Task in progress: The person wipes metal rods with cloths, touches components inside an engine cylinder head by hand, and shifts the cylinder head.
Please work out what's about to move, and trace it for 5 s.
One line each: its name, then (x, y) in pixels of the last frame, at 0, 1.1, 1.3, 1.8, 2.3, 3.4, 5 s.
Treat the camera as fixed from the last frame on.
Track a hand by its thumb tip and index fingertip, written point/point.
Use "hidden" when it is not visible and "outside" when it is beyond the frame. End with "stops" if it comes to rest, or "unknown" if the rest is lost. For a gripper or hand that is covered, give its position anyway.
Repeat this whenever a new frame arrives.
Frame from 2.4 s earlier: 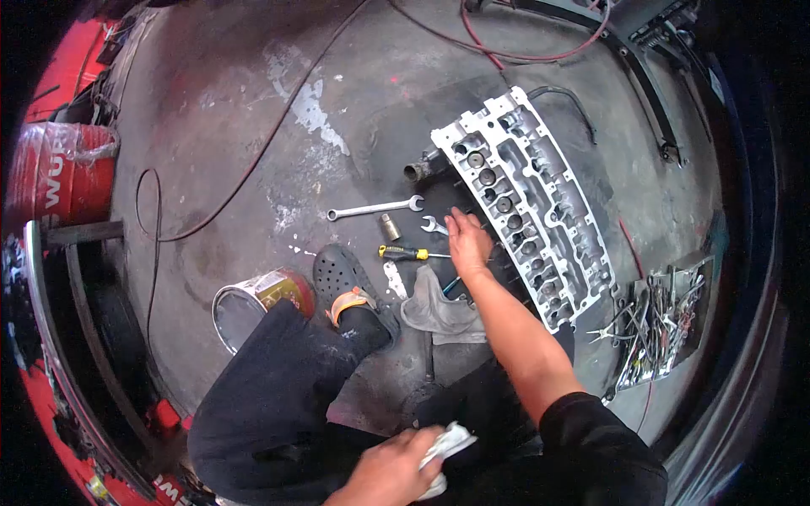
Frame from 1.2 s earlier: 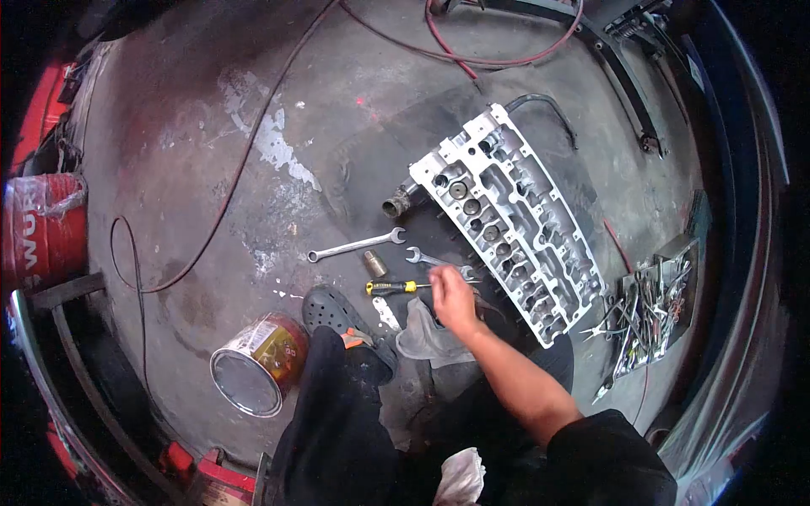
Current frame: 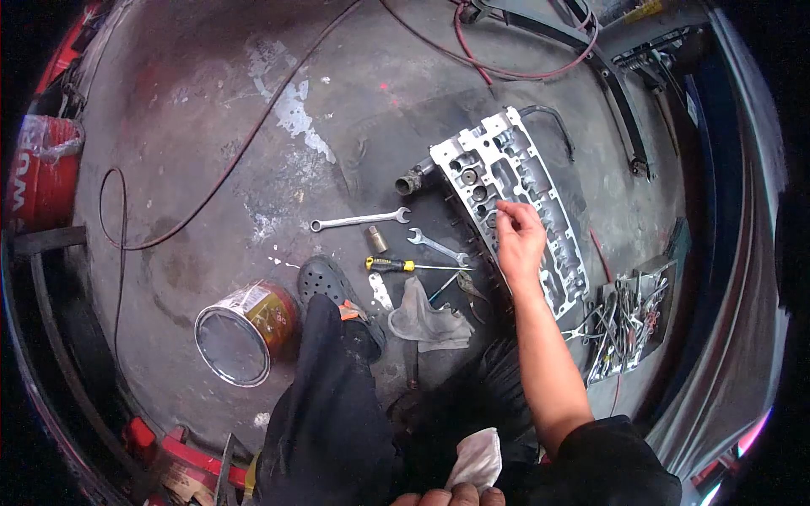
white cloth: (477, 460) (387, 364) (378, 349) (429, 379) (473, 442) (386, 328) (363, 293)
left hand: outside/(493, 493) (378, 458)/(398, 401) (368, 443)/(387, 382) (425, 488)/(450, 417) outside/(483, 480) (130, 364)/(281, 354) outside/(368, 325)
right hand: (503, 214)/(500, 205) (484, 193)/(488, 196) (486, 196)/(489, 199) (511, 221)/(510, 215) (514, 219)/(513, 214) (482, 192)/(487, 194) (484, 192)/(490, 195)

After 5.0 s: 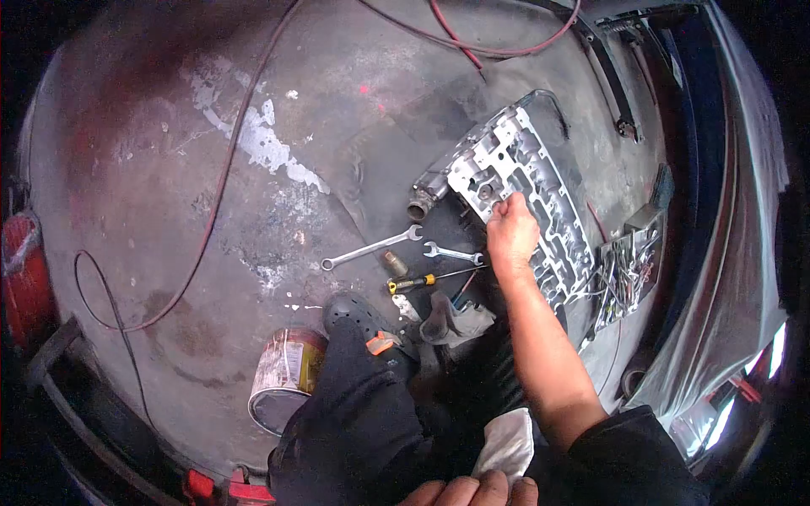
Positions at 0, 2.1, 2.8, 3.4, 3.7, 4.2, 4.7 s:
left hand: outside/(526, 473) outside unknown

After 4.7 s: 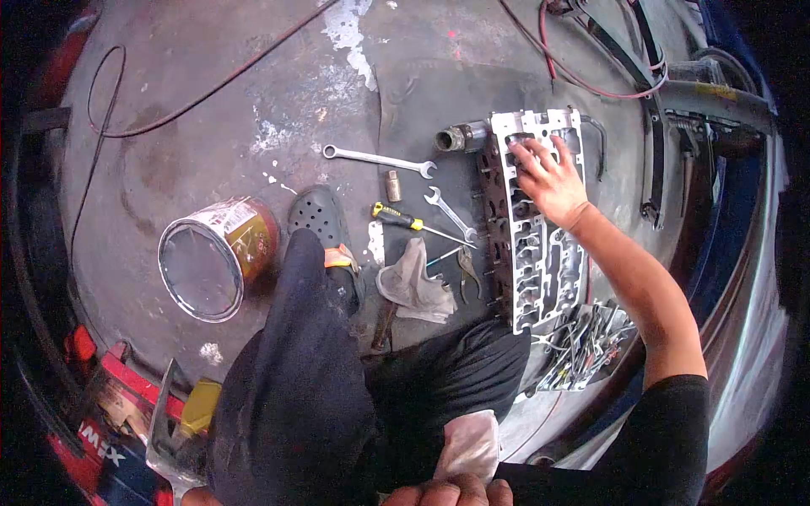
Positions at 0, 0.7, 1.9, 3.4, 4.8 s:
white cloth: hidden (482, 446) (409, 358) hidden (537, 342)
gray rag: (414, 286) (414, 286) (427, 300) (475, 332) (490, 209)
long metal rod: (386, 316) (386, 316) hidden (465, 377) (500, 228)
right hand: (527, 187)/(526, 179) (492, 266)/(499, 257) (420, 261)/(448, 252) (524, 292)/(510, 294) (518, 189)/(511, 182)

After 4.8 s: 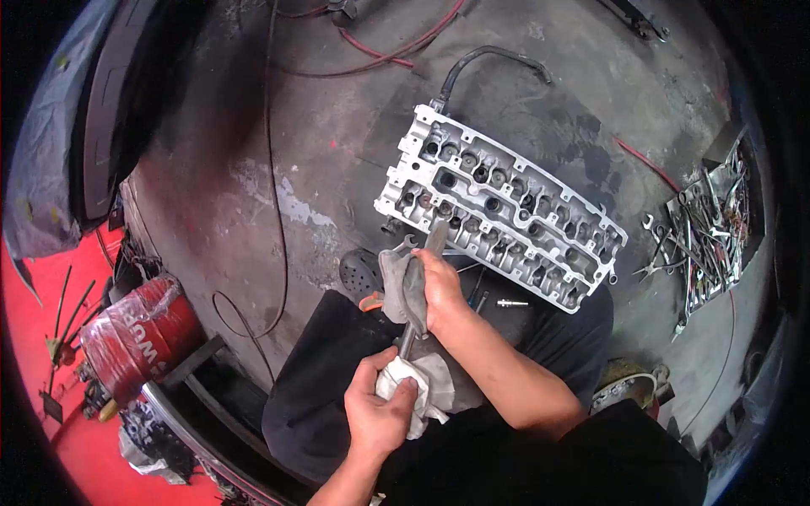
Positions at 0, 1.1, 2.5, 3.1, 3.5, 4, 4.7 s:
white cloth: (411, 392) (433, 335) (406, 380) (420, 387) (427, 406) (454, 415) (378, 487)
gray rag: (404, 286) (409, 258) (395, 281) (405, 295) (423, 347) (452, 354) (480, 316)
long metal rod: (420, 291) (426, 266) (412, 289) (420, 300) (427, 354) (455, 369) (418, 440)
left hand: (410, 381)/(395, 356) (418, 334)/(405, 310) (394, 375)/(384, 354) (407, 387)/(397, 365) (424, 413)/(417, 392) (447, 422)/(444, 409) (383, 501)/(389, 491)
right hand: (419, 246)/(406, 252) (424, 223)/(406, 224) (405, 248)/(391, 253) (413, 254)/(406, 262) (428, 314)/(414, 320) (456, 324)/(464, 320) (452, 298)/(456, 270)

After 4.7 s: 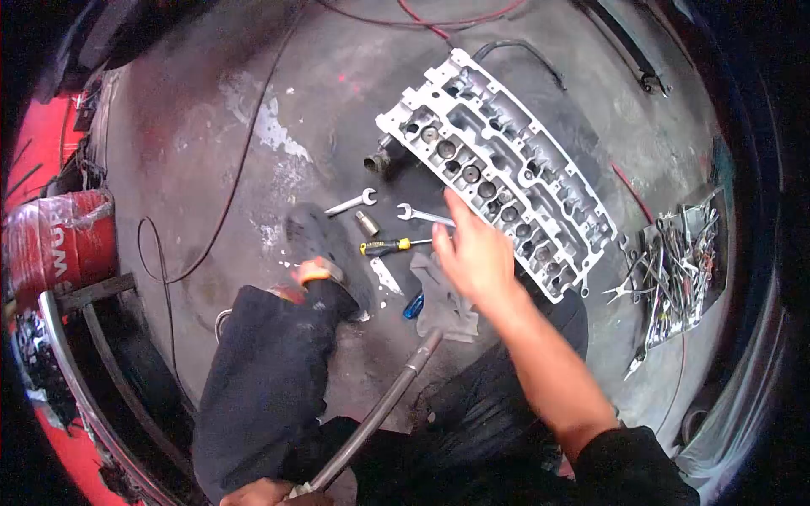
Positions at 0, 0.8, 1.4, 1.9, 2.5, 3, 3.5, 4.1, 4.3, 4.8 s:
white cloth: (301, 491) (327, 444) (341, 429) (330, 414) (294, 410) (265, 286) (304, 285) (282, 269) (268, 324) (331, 392)
gray rag: (443, 304) (443, 304) (443, 304) (443, 304) (431, 296) (455, 298) (455, 298) (455, 298) (455, 298) (448, 279)
long metal rod: (380, 412) (397, 389) (392, 366) (364, 374) (308, 327) (325, 234) (345, 246) (365, 166) (352, 195) (378, 255)
left hand: outside/(322, 500) (281, 478)/(286, 452) (339, 447)/(351, 432) (329, 464)/(325, 461) (267, 425)/(270, 413) (247, 273)/(252, 255) (289, 286)/(293, 267) (270, 245)/(277, 216) (255, 295)/(261, 257) (324, 383)/(308, 349)
right hand: (442, 234)/(453, 204) (562, 243)/(583, 227) (560, 233)/(584, 219) (553, 236)/(577, 223) (426, 258)/(427, 255) (389, 211)/(406, 191) (421, 140)/(426, 135) (418, 187)/(408, 188) (402, 247)/(420, 234) (458, 259)/(454, 270)

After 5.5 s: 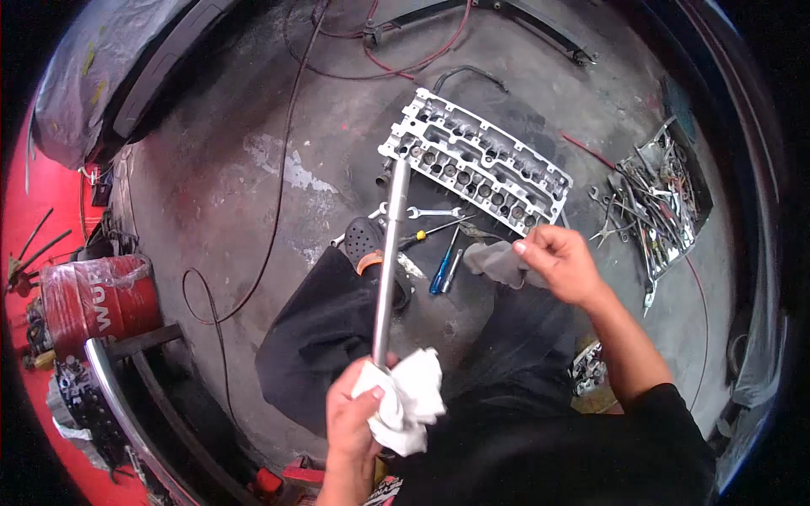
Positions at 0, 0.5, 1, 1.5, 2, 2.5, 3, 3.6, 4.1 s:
white cloth: (404, 400) (437, 428) (434, 418) (437, 402) (428, 309) (420, 236) stops
gray rag: (499, 262) (493, 268) (446, 297) (412, 320) (471, 274) (468, 266) (462, 262) stops
long metal rod: (390, 263) (481, 329) (437, 345) (434, 309) (451, 310) (465, 283) (461, 298) stops
aluminum engine cylinder head: (478, 161) (478, 161) (478, 161) (478, 161) (478, 161) (478, 161) (467, 155) (472, 144) (477, 142)
left hand: (383, 388)/(386, 358) (428, 432)/(424, 408) (425, 420)/(417, 400) (430, 402)/(427, 388) (396, 350)/(394, 322) (394, 215)/(378, 200) (389, 186)/(378, 184) (389, 161)/(378, 164) (405, 196)/(394, 185)
right hand: (516, 248)/(540, 263) (569, 345)/(607, 326) (458, 244)/(461, 247) (428, 273)/(412, 285) (493, 259)/(470, 255) (444, 258)/(462, 247) (454, 193)/(461, 148) (474, 172)/(478, 130) (476, 168)/(480, 128)

